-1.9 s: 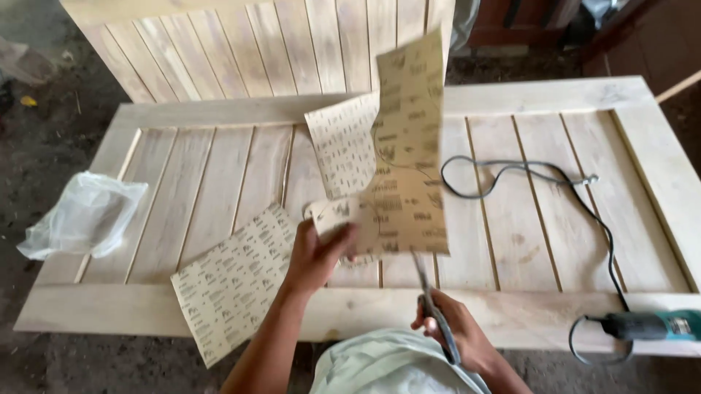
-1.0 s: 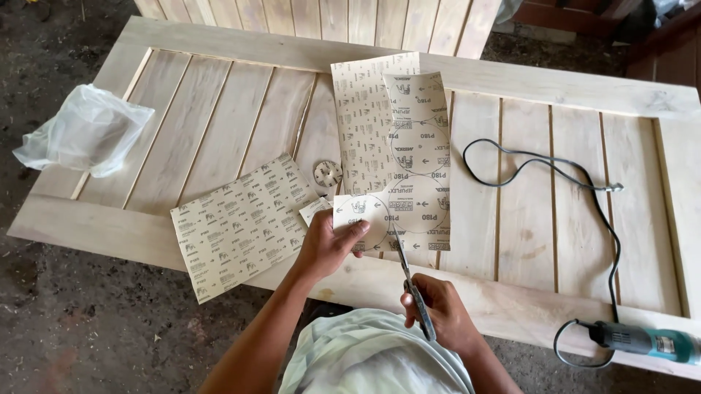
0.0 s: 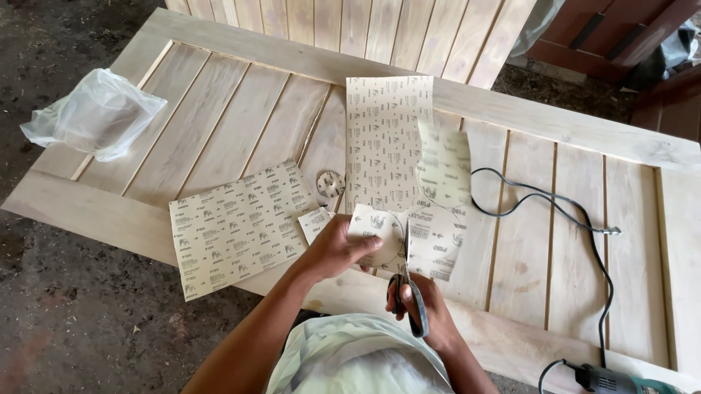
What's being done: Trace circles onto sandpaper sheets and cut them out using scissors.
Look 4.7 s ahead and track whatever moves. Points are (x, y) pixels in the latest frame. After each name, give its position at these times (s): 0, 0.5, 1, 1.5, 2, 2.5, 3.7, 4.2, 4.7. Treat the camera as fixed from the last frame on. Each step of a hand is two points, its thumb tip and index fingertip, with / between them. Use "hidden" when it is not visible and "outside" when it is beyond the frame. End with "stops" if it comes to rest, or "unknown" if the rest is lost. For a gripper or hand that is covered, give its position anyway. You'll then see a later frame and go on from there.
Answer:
black-handled scissors: (405, 276) (406, 275) (403, 267) (415, 284) (451, 335) (459, 332) (402, 303) (399, 298) (402, 293)
sandpaper strip with traced circles: (440, 197) (437, 197) (431, 206) (410, 203) (413, 210) (440, 190) (359, 252) (358, 251) (362, 256)
left hand: (381, 239)/(379, 235) (382, 239)/(376, 233) (378, 242)/(374, 234) (346, 253)/(328, 240) (413, 225)/(386, 202) (425, 213)/(424, 215) (375, 252)/(369, 237) (375, 249)/(370, 236) (381, 257)/(380, 246)
right hand: (401, 283)/(397, 302) (400, 279)/(399, 299) (406, 278)/(386, 291) (413, 282)/(408, 308) (443, 340)/(439, 359) (453, 337)/(444, 352) (391, 316)/(392, 315) (387, 305)/(393, 322) (394, 303)/(388, 316)

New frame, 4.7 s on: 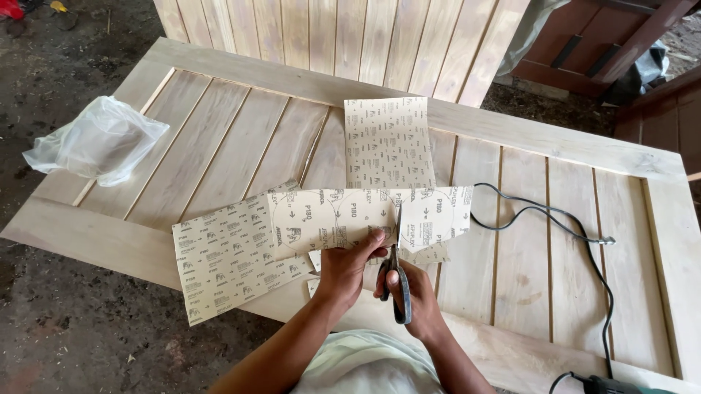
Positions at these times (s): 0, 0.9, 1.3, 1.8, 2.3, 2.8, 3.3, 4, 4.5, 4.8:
black-handled scissors: (395, 264) (391, 264) (386, 265) (385, 284) (387, 279) (384, 283) (382, 277) (381, 278) (382, 273) (404, 284)
sandpaper strip with traced circles: (361, 219) (353, 228) (346, 207) (356, 218) (362, 225) (358, 229) (363, 239) (359, 249) (351, 256) (322, 254)
left hand: (376, 233)/(374, 226) (374, 243)/(374, 240) (342, 242)/(341, 239) (336, 231)/(332, 222) (347, 233)/(341, 230) (347, 231)/(341, 227) (357, 239)/(352, 231) (360, 249)/(355, 239) (353, 250)/(350, 236) (314, 252)/(315, 246)
right hand: (389, 270)/(383, 288) (386, 264)/(371, 279) (390, 265)/(376, 288) (388, 300)/(384, 307) (382, 293)/(387, 300) (375, 294)/(386, 307) (379, 290)/(381, 307) (379, 287)/(375, 305) (378, 278)/(385, 303) (395, 283)/(407, 303)

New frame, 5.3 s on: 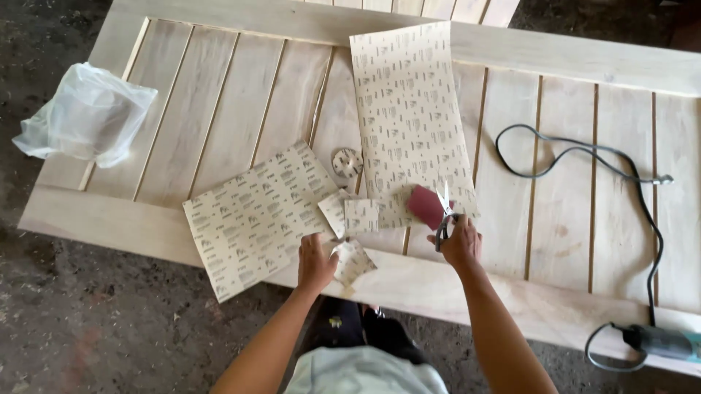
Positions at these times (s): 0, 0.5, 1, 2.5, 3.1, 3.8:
black-handled scissors: (446, 217) (441, 218) (400, 244) (448, 292) (494, 321) (494, 321)
sandpaper strip with traced circles: (349, 260) (351, 246) (351, 246) hidden hidden hidden
wide sandpaper sheet: (259, 219) (259, 219) (259, 219) (259, 219) (259, 219) (275, 198)
small square sandpaper piece: (333, 211) (335, 207) (337, 202) (349, 239) (467, 261) (467, 261)
angular sandpaper piece with red face: (425, 206) (418, 199) (373, 248) hidden hidden hidden
left hand: (339, 256)/(322, 237) (348, 210)/(338, 186) (326, 189)/(323, 179) (344, 244)/(320, 227) (423, 268)/(406, 260) (235, 260)/(239, 264)
right hand: (426, 244)/(449, 225) (425, 224)/(436, 222) (381, 253)/(395, 260) (440, 300)/(449, 305) (484, 327)/(486, 330) (466, 324)/(465, 325)

